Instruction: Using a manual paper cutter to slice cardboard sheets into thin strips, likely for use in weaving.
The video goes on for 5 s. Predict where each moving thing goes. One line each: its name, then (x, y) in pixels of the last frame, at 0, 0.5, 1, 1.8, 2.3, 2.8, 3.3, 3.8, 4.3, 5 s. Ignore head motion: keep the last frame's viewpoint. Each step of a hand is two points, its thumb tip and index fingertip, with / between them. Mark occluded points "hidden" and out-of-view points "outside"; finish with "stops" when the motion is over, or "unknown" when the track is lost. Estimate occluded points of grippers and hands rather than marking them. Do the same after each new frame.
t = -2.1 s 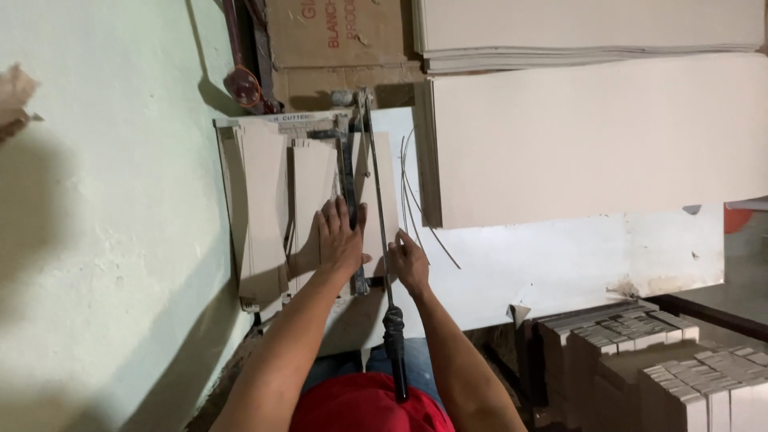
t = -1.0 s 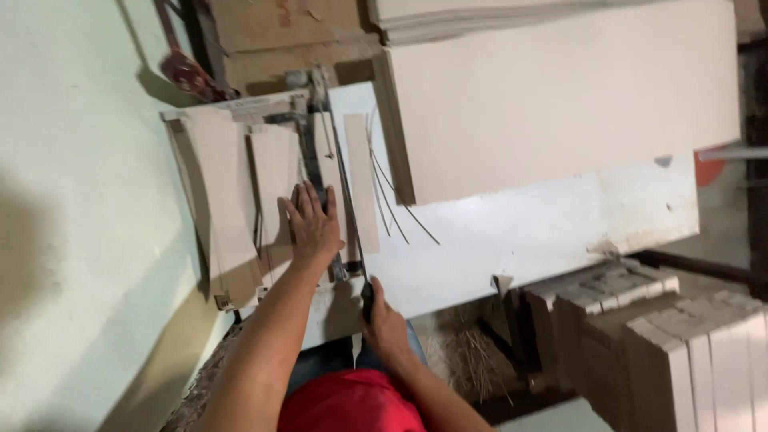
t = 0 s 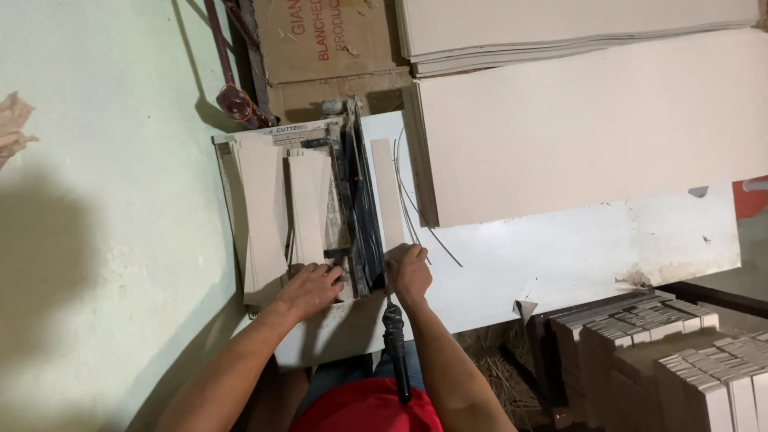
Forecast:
large cardboard sheet: (600, 130) (600, 130) (600, 130) (600, 130) (600, 130) (600, 130) (600, 130) (600, 130) (593, 129) (618, 132)
narrow cardboard piece: (388, 202) (386, 202) (365, 209) (363, 209) (368, 209) (362, 216) (342, 287) (303, 226) stops
left hand: (329, 291)/(331, 289) (329, 282)/(333, 275) (347, 268)/(348, 259) (357, 255)/(354, 203) (366, 259)/(369, 209) (359, 290)/(366, 292) (330, 312)/(334, 307) (294, 194)/(268, 179) (447, 207)/(429, 194) (492, 211)/(490, 212)
right hand: (391, 263)/(413, 253) (397, 262)/(400, 248) (386, 250)/(388, 231) (368, 340)/(398, 294) (375, 344)/(402, 298) (477, 362)/(490, 337) (522, 379)/(525, 369) (529, 343)/(535, 336) (503, 252)/(512, 246) (534, 205)/(526, 225)

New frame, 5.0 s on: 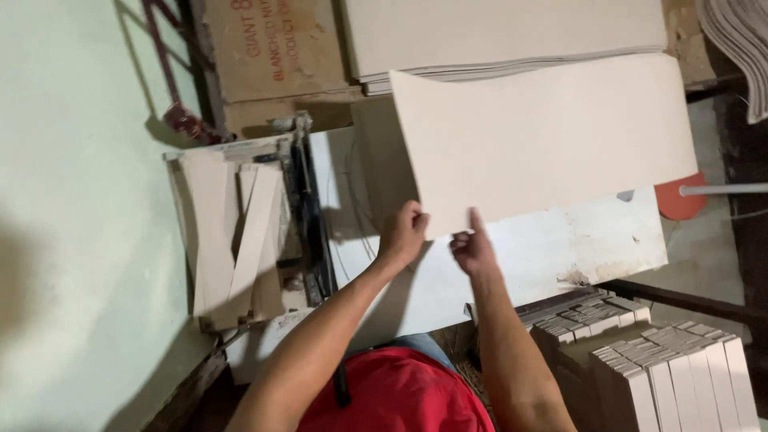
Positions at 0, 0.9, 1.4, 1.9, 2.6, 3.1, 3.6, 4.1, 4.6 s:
paper cutter blade arm with black handle: (324, 254) (324, 254) (324, 254) (324, 254) (323, 252) (330, 257) (330, 257) (329, 238) (329, 257)
large cardboard sheet: (540, 144) (499, 222) (492, 190) (474, 188) (464, 179) (492, 200) (472, 193) (487, 196) (487, 196)
cardboard strip: hidden hidden hidden hidden (311, 209) (258, 225) stops
cardboard strip: hidden hidden hidden hidden hidden hidden hidden (312, 212) (306, 230)
left hand: (422, 216)/(421, 218) (261, 241)/(254, 231) (307, 245)/(307, 215) (309, 257)/(299, 216) (328, 253)/(326, 238) (269, 284)/(272, 286) (315, 264)/(303, 217) (315, 266)/(307, 216) (323, 278)/(322, 277)
right hand: (466, 210)/(461, 230) (399, 300)/(405, 309) (373, 269)/(370, 276) (356, 284)/(360, 281) (321, 330)/(346, 294) (415, 265)/(417, 276) (377, 267)/(375, 280) (339, 334)/(348, 298) (394, 270)/(412, 273)

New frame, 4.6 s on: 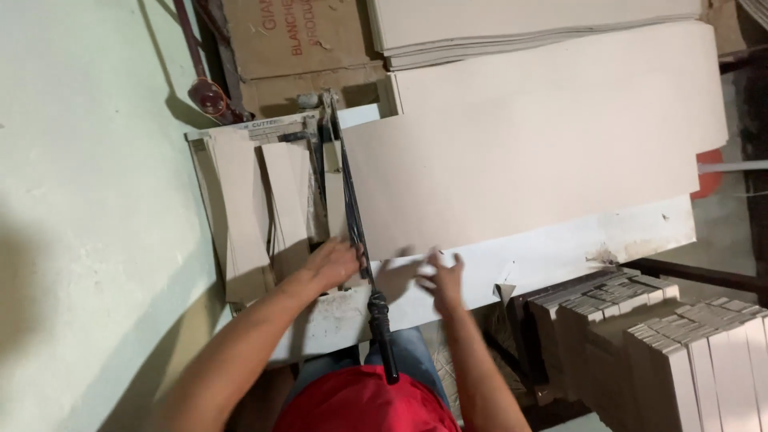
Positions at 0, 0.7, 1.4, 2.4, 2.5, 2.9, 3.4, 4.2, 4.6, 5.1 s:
paper cutter blade arm with black handle: (362, 240) (362, 240) (359, 223) (362, 235) (362, 235) (358, 221) (364, 238) (364, 238) (359, 221) (364, 237)
large cardboard sheet: (528, 174) (511, 169) (516, 171) (500, 172) (496, 171) (502, 172) (502, 172) (488, 172) (496, 171) (496, 171)
cardboard strip: (337, 210) (289, 202) (289, 202) hidden hidden hidden hidden hidden hidden hidden
cardboard strip: hidden hidden (341, 195) (290, 205) (290, 205) (290, 205) (290, 205) hidden hidden hidden
cardboard strip: hidden hidden hidden hidden hidden (338, 192) (345, 201) (289, 205) stops
left hand: (357, 259)/(356, 258) (352, 250)/(338, 200) (349, 251)/(343, 205) (349, 249)/(342, 205) (351, 250)/(340, 201) (350, 254)/(342, 199) (365, 252)/(357, 252) (354, 252)/(338, 202) (352, 255)/(342, 198) (345, 236)/(356, 245)
right hand: (432, 249)/(446, 252) (416, 248)/(413, 257) (368, 321)/(384, 280) (438, 247)/(436, 252) (429, 248)/(428, 259) (371, 323)/(379, 284) (401, 290)/(410, 272) (420, 245)/(418, 254) (370, 319)/(379, 282) (412, 273)/(421, 268)

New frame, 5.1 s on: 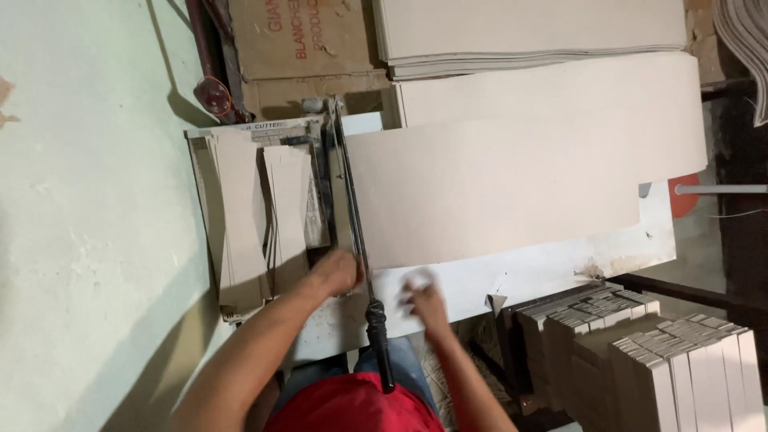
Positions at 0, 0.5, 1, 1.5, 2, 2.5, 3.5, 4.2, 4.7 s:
paper cutter blade arm with black handle: (361, 246) (361, 246) (361, 240) (357, 232) (362, 246) (359, 250) (356, 228) (363, 245) (363, 245)
large cardboard sheet: (494, 188) (483, 203) (483, 190) (490, 189) (490, 189) (500, 206) (483, 182) (491, 198) (481, 215)
cardboard strip: (341, 214) (288, 210) (288, 210) (288, 210) (288, 210) hidden hidden hidden hidden
cardboard strip: hidden hidden hidden (340, 200) (343, 205) (289, 211) (289, 211) hidden hidden
cardboard strip: hidden hidden hidden hidden hidden hidden (341, 199) (289, 217) (294, 207)
left hand: (341, 244)/(352, 253) (327, 268)/(333, 249) (345, 263)/(338, 205) (346, 261)/(339, 207) (342, 257)/(361, 225) (306, 273)/(306, 268) (344, 260)/(336, 206) (312, 285)/(315, 280) (341, 247)/(334, 230)
right hand: (408, 283)/(416, 279) (422, 269)/(415, 274) (360, 320)/(381, 281) (362, 329)/(375, 294) (372, 327)/(385, 283) (451, 261)/(451, 271) (364, 326)/(374, 293) (457, 258)/(459, 266) (440, 283)/(440, 289)

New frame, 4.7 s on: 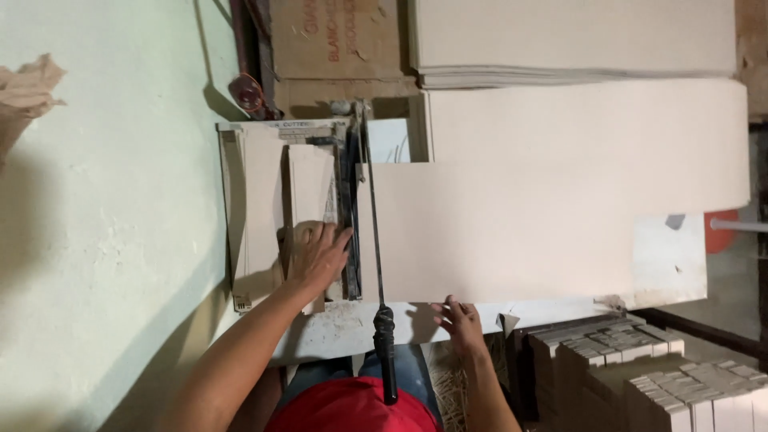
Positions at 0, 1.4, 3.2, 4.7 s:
large cardboard sheet: (497, 230) (491, 208) (488, 207) (483, 213)
left hand: (352, 250)/(346, 232) (354, 288)/(346, 288) (336, 296)/(339, 290) (371, 270)/(371, 250)
right hand: (450, 295)/(448, 302) (447, 269)/(463, 278) (462, 259)/(464, 272) (389, 327)/(408, 298)

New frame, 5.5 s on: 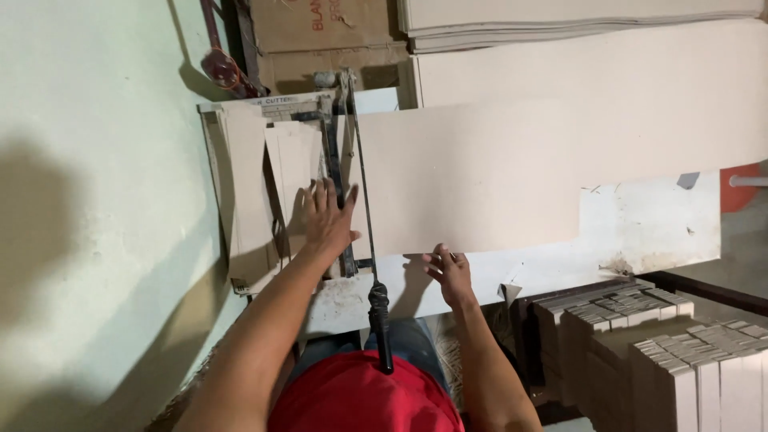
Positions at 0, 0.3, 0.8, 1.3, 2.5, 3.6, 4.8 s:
large cardboard sheet: (466, 178) (465, 180) (467, 178) (470, 181) (532, 156) (459, 171) (467, 167)
cardboard strip: hidden hidden (352, 186) (301, 192) (301, 179) (301, 179) hidden
left hand: (359, 233)/(353, 193) (355, 235)/(346, 188) (364, 232)/(352, 183) (329, 269)/(328, 276) (323, 228)/(301, 194) (359, 234)/(352, 184) (342, 275)/(338, 272)
right hand: (442, 245)/(437, 252) (392, 284)/(400, 264) (366, 318)/(390, 276) (470, 240)/(490, 247) (553, 159)/(580, 147) (404, 239)/(400, 248) (447, 230)/(462, 241)

